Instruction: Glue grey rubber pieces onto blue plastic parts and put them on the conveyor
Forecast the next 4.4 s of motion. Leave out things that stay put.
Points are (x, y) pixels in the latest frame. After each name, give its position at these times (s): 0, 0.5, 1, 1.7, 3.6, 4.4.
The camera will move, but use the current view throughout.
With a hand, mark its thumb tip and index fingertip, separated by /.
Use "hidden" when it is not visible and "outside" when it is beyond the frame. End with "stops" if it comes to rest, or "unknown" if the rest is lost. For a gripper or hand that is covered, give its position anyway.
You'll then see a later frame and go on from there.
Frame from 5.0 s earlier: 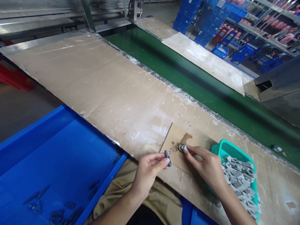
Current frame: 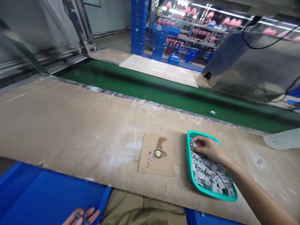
blue plastic part: hidden (126, 202) (126, 217) (160, 174) (189, 115) (189, 115)
grey rubber piece: (195, 145) (157, 153) (152, 156) (153, 175) (190, 116) (190, 116)
grey rubber piece: hidden hidden hidden hidden (176, 147) (160, 154)
right hand: (191, 147)/(192, 145) (165, 156)/(161, 151) (161, 158)/(158, 155) (162, 177)/(162, 171) (178, 150)/(174, 142) (163, 157)/(159, 152)

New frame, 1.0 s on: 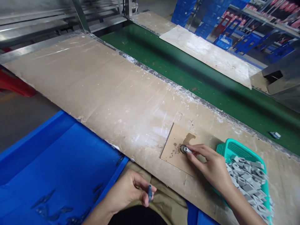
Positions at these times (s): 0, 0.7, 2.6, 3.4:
blue plastic part: (150, 193) (185, 168) (264, 120) (264, 120)
grey rubber piece: (187, 149) (197, 172) (268, 121) (268, 121)
grey rubber piece: hidden hidden (213, 149) (191, 149)
left hand: (155, 201)/(153, 198) (191, 170)/(189, 164) (99, 179)/(94, 178) (140, 201)/(130, 188)
right hand: (190, 153)/(186, 148) (198, 175)/(196, 168) (217, 154)/(212, 143) (195, 154)/(189, 146)

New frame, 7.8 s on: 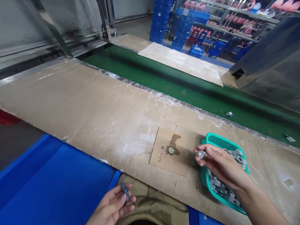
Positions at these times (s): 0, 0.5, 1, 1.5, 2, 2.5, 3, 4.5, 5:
blue plastic part: (125, 191) (142, 182) (145, 182) (158, 180) (163, 174) (165, 176) (168, 168) (230, 111) (230, 111)
grey rubber piece: (202, 154) (169, 152) (164, 152) (164, 152) (167, 153) (163, 152) (167, 166) (232, 110) (232, 110)
left hand: (129, 193)/(130, 186) (144, 182)/(147, 176) (146, 181)/(149, 178) (158, 180)/(159, 180) (161, 173)/(161, 175) (163, 176)/(163, 177) (164, 166)/(165, 166) unknown
right hand: (206, 148)/(197, 148) (177, 155)/(172, 146) (177, 156)/(170, 147) (177, 156)/(170, 148) (179, 157)/(173, 149) (177, 157)/(170, 150) (182, 174)/(179, 159) (222, 129)/(223, 128) (216, 147)/(215, 147)

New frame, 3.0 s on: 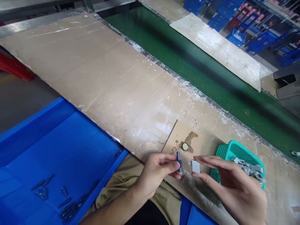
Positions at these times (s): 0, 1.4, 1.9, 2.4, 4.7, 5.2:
blue plastic part: (179, 162) (297, 124) stops
grey rubber piece: (195, 166) outside stops
blue plastic part: hidden hidden hidden (127, 185) outside outside
grey rubber piece: hidden hidden (248, 159) (222, 160) outside outside
right hand: (199, 174)/(203, 160) (251, 139)/(251, 138) (234, 155)/(232, 154) (212, 157)/(209, 147) (248, 148)/(244, 145) (230, 155)/(228, 155)

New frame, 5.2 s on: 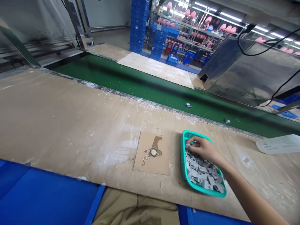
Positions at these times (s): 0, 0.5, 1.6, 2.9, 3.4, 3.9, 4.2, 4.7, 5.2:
blue plastic part: hidden hidden (143, 178) (188, 121) stops
grey rubber piece: (187, 146) (156, 154) (137, 183) (190, 118) stops
blue plastic part: hidden hidden hidden hidden hidden outside (77, 223) (112, 193) (114, 190)
grey rubber piece: hidden hidden hidden (186, 152) (184, 153) (142, 158) (140, 159) stops
right hand: (186, 145)/(187, 145) (164, 154)/(162, 150) (156, 181)/(156, 174) (187, 153)/(184, 151) (185, 152)/(183, 148) (158, 154)/(154, 151) stops

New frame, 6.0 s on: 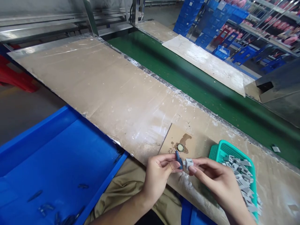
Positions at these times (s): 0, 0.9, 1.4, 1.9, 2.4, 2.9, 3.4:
blue plastic part: (179, 159) (271, 120) stops
grey rubber piece: (189, 164) (274, 118) stops
blue plastic part: hidden hidden hidden hidden (110, 186) (108, 190) (106, 195)
grey rubber piece: hidden hidden (227, 157) (205, 150) (185, 148) (190, 148) (186, 148)
right hand: (189, 168)/(188, 164) (238, 133)/(235, 132) (228, 157)/(219, 154) (207, 152)/(204, 149) (187, 149)/(183, 147) (193, 151)/(189, 147) (190, 151)/(187, 148)

